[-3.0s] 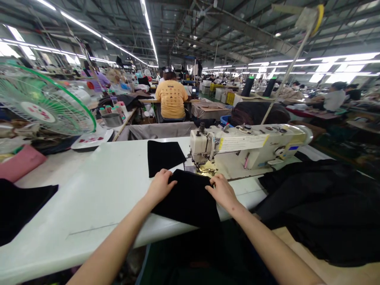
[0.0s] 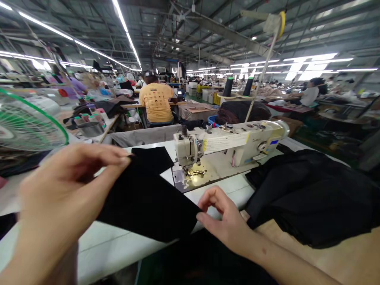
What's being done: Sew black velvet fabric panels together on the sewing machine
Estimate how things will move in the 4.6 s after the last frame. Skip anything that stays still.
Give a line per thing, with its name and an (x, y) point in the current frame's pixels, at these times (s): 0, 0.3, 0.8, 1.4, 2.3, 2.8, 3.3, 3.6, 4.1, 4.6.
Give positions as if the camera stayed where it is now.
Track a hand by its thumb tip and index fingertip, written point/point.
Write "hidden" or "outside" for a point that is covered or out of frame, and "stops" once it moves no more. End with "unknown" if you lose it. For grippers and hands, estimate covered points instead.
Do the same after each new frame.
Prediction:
black velvet panel: (148, 202) (162, 232) (169, 213) (170, 209) (164, 177) (160, 167) (146, 163) stops
left hand: (141, 162)/(135, 156) (177, 178)/(178, 178) (182, 175)/(181, 172) (180, 172)/(181, 169) (185, 191)/(190, 190) (182, 179)/(185, 172) (170, 175)/(171, 168) (165, 173)/(167, 175) (186, 191)/(190, 188) (222, 217)/(227, 186)
right hand: (199, 215)/(203, 206) (198, 232)/(195, 237) (205, 220)/(201, 223) (203, 220)/(198, 223) (193, 188)/(188, 188) (197, 203)/(188, 196) unknown

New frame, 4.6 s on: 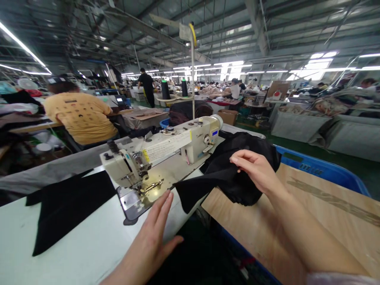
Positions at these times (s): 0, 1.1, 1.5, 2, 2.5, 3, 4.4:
black velvet panel: (220, 176) (140, 228) outside outside (117, 251) (117, 263) (120, 245)
left hand: (176, 229)/(172, 196) (68, 238)/(51, 241) unknown
right hand: (231, 159)/(231, 162) (159, 180)/(155, 171) (117, 155)/(125, 137) (182, 267)/outside (141, 212)/(146, 212) (145, 210)/(148, 209) (161, 194)/(166, 190)

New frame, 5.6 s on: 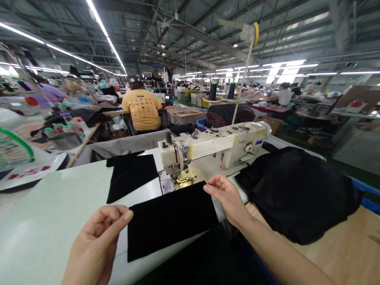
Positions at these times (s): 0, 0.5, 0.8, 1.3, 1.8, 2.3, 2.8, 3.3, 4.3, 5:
black velvet panel: (171, 218) (131, 263) (152, 246) (153, 226) (152, 216) (149, 194) (145, 178) (130, 174) (132, 170) (132, 170)
left hand: (135, 212)/(119, 221) (158, 186)/(155, 185) (169, 190)/(168, 190) (172, 183)/(171, 181) (180, 239)/(189, 231) (174, 211)/(181, 207) (169, 188)/(174, 184) (156, 182)/(162, 175) (167, 202)/(171, 195) (164, 200)/(169, 197)
right hand: (204, 187)/(209, 184) (184, 248)/(183, 251) (197, 238)/(190, 243) (195, 231)/(190, 236) (195, 234)/(187, 237) (186, 208)/(179, 208) (180, 194)/(176, 191) unknown

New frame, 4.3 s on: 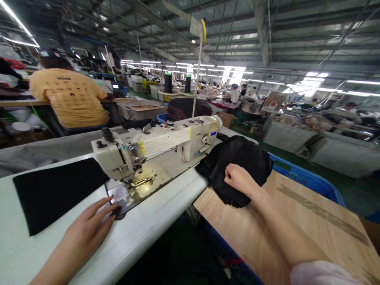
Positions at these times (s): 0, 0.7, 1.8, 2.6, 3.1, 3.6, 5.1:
black velvet panel: (233, 168) (231, 169) (184, 259) (55, 273) outside outside (108, 241)
left hand: (112, 219)/(120, 208) (109, 218)/(117, 212) (164, 209)/(167, 199) outside unknown
right hand: (229, 176)/(227, 180) (236, 157)/(233, 158) (160, 197)/(164, 198) (134, 207)/(137, 198) (159, 192)/(149, 189) (165, 252)/(167, 260) (157, 191)/(158, 187)

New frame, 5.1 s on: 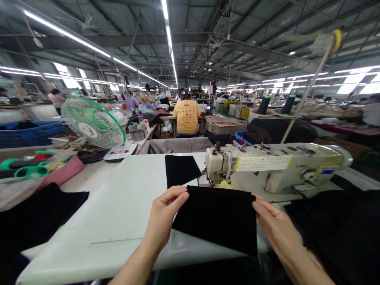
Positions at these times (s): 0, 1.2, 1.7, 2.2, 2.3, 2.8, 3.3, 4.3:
black velvet panel: (216, 218) (218, 211) (222, 212) (191, 216) (187, 233) (196, 239) (196, 220) (195, 189)
left hand: (189, 193)/(188, 194) (191, 192)/(179, 195) (193, 197)/(179, 198) unknown
right hand: (253, 203)/(249, 199) (257, 202)/(257, 201) (261, 199)/(263, 201) (237, 255)/(234, 236) (229, 264)/(227, 248) (238, 252)/(232, 258) (234, 245)/(227, 245) (224, 216)/(217, 212)

